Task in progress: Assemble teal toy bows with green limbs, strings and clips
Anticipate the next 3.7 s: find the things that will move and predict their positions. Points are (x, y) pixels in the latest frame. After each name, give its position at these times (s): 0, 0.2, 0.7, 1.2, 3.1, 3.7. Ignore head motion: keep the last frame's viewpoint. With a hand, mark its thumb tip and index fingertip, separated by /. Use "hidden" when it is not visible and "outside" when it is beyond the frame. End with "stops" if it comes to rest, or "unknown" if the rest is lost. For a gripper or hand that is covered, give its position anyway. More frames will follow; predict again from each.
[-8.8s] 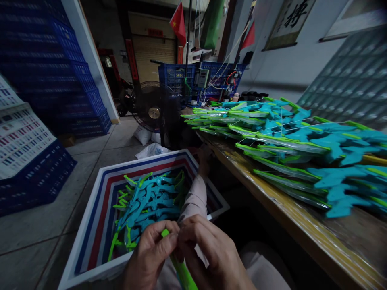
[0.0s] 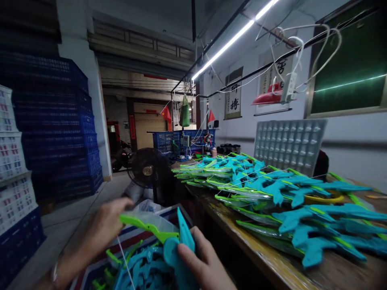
teal toy bow with green limbs: (183, 270) (185, 286) outside outside outside outside
white bow string: (126, 264) (135, 281) outside outside outside outside
left hand: (134, 219)/(141, 216) (131, 208)/(137, 200) (154, 230)/(152, 205) (147, 213)/(151, 202) (135, 248)/(140, 250) (135, 249)/(138, 254)
right hand: (185, 234)/(190, 226) (174, 235)/(176, 235) (192, 230)/(198, 234) (177, 237)/(190, 240) (186, 284)/(203, 282) (187, 272)/(193, 275)

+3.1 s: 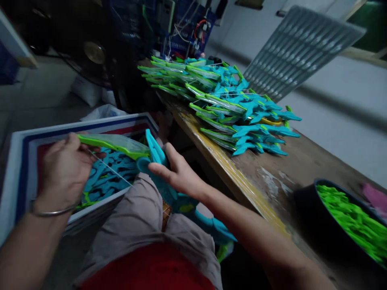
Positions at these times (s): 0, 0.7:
teal toy bow with green limbs: (180, 201) (172, 196)
white bow string: (124, 179) (121, 187)
right hand: (147, 164)/(165, 162) (149, 156)/(155, 157)

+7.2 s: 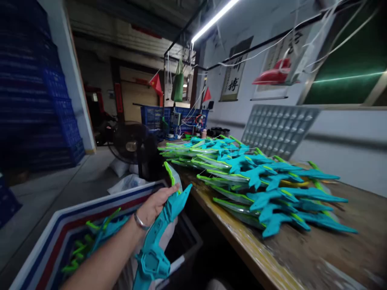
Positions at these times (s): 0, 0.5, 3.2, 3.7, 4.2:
teal toy bow with green limbs: (152, 259) (135, 272) hidden (172, 234) (174, 250)
left hand: (179, 184)/(179, 194) (135, 256)/(148, 244) unknown

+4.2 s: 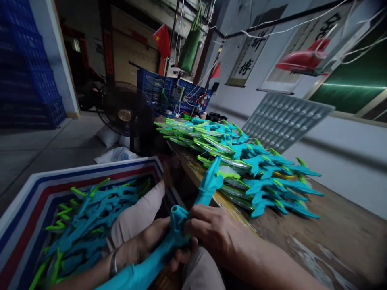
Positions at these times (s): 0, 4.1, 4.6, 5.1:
right hand: (194, 232)/(196, 243) outside outside outside

